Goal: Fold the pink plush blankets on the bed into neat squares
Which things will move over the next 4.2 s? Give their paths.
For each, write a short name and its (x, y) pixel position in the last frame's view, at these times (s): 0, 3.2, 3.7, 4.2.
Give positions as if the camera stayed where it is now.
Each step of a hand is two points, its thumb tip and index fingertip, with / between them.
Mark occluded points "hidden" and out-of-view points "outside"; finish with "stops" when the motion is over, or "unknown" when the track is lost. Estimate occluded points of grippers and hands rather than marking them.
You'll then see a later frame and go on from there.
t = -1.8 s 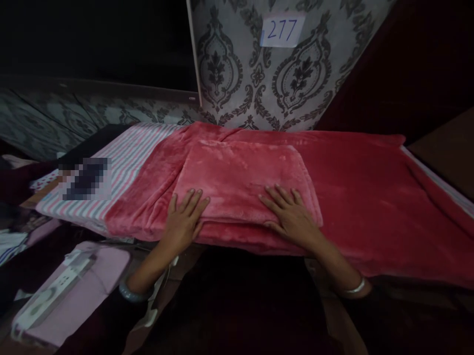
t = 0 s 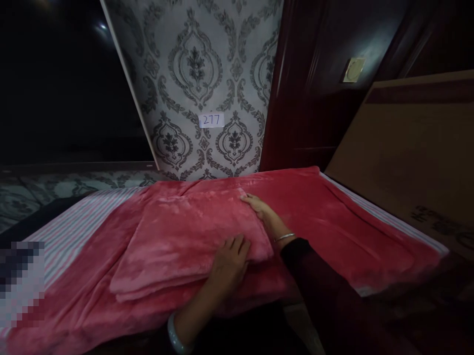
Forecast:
left hand: (244, 256)/(249, 242) (243, 252)/(251, 248) stops

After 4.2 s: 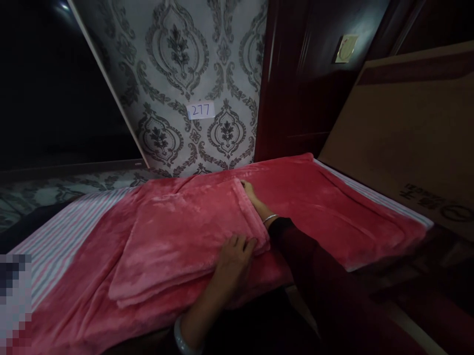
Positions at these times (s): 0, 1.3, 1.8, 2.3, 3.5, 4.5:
folded pink plush blanket: (189, 235) (194, 226) (195, 231) (198, 228) (207, 234) (202, 230)
left hand: (247, 253)/(254, 242) (173, 248)/(170, 231) (138, 264)/(131, 256) (145, 260)/(134, 245) (125, 293)/(122, 303) (179, 201)/(176, 193)
right hand: (239, 179)/(233, 185) (241, 227)/(241, 213) (263, 231)/(260, 228) (260, 228)/(258, 224) (265, 240)/(269, 238) (207, 190)/(208, 179)

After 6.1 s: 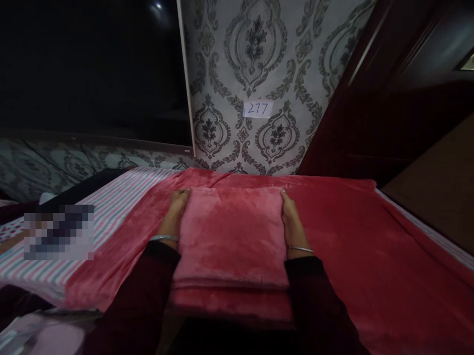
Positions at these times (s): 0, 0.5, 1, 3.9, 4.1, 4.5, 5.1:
left hand: (189, 189)/(191, 191) (197, 185)/(191, 189) (179, 185)/(180, 189) (182, 232)/(178, 222) (180, 215)/(174, 205) (232, 209)/(231, 195) (220, 203)/(213, 193)
right hand: (281, 190)/(272, 194) (279, 189)/(275, 191) (289, 192)/(284, 196) (292, 240)/(287, 237) (291, 226)/(292, 215) (236, 208)/(237, 195) (253, 205)/(257, 197)

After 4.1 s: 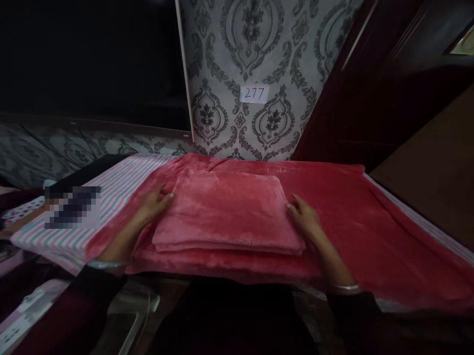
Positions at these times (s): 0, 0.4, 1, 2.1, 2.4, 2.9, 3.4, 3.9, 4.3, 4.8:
left hand: (181, 194)/(175, 186) (229, 189)/(228, 178) (217, 184)/(211, 177) (227, 220)/(224, 204) (196, 225)/(195, 206) (182, 222)/(181, 209) (225, 229)/(226, 212) (207, 233)/(202, 214) (174, 234)/(176, 220) (222, 182)/(222, 174)
right hand: (281, 203)/(283, 195) (232, 189)/(233, 178) (248, 187)/(251, 180) (234, 219)/(234, 204) (267, 222)/(268, 208) (287, 223)/(284, 208) (233, 228)/(231, 212) (257, 228)/(258, 213) (290, 229)/(290, 218) (233, 183)/(232, 174)

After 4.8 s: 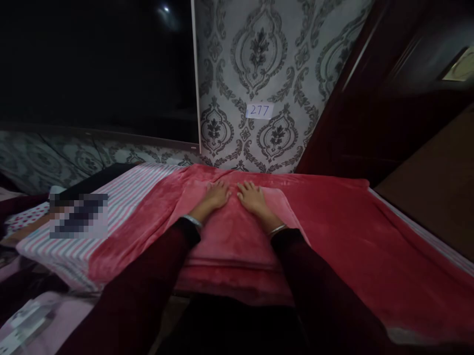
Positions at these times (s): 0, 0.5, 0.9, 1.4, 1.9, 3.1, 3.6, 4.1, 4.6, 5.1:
folded pink plush blanket: (234, 219) (234, 219) (234, 219) (234, 219) (234, 219) (256, 197) (244, 234) stops
left hand: (228, 193)/(228, 186) (225, 194)/(220, 188) (207, 190)/(200, 186) (195, 203)/(188, 193) (226, 254)/(227, 231) (155, 170)/(156, 157) unknown
right hand: (239, 194)/(238, 186) (251, 193)/(251, 191) (263, 192)/(263, 191) (282, 203)/(284, 195) (244, 246)/(240, 228) (359, 188)/(356, 172) (302, 186)/(300, 184) (261, 191)/(259, 185) (250, 203)/(250, 195) (276, 204)/(276, 198)

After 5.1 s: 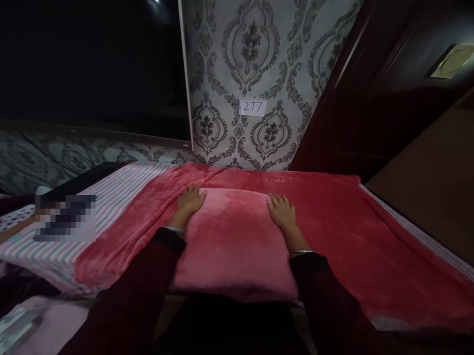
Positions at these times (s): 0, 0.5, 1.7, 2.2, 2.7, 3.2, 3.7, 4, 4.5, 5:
left hand: (205, 192)/(198, 186) (204, 197)/(196, 188) (178, 247)/(179, 228) (233, 262)/(234, 237) (233, 266)/(233, 239) (188, 264)/(188, 240) (213, 205)/(213, 191) (231, 197)/(229, 189) (228, 198)/(223, 190) (204, 194)/(198, 187)
right hand: (269, 202)/(270, 195) (274, 207)/(274, 198) (296, 251)/(292, 235) (242, 260)/(240, 236) (243, 263)/(241, 240) (291, 270)/(293, 247) (270, 209)/(267, 194) (239, 198)/(239, 190) (243, 200)/(243, 193) (271, 202)/(272, 196)

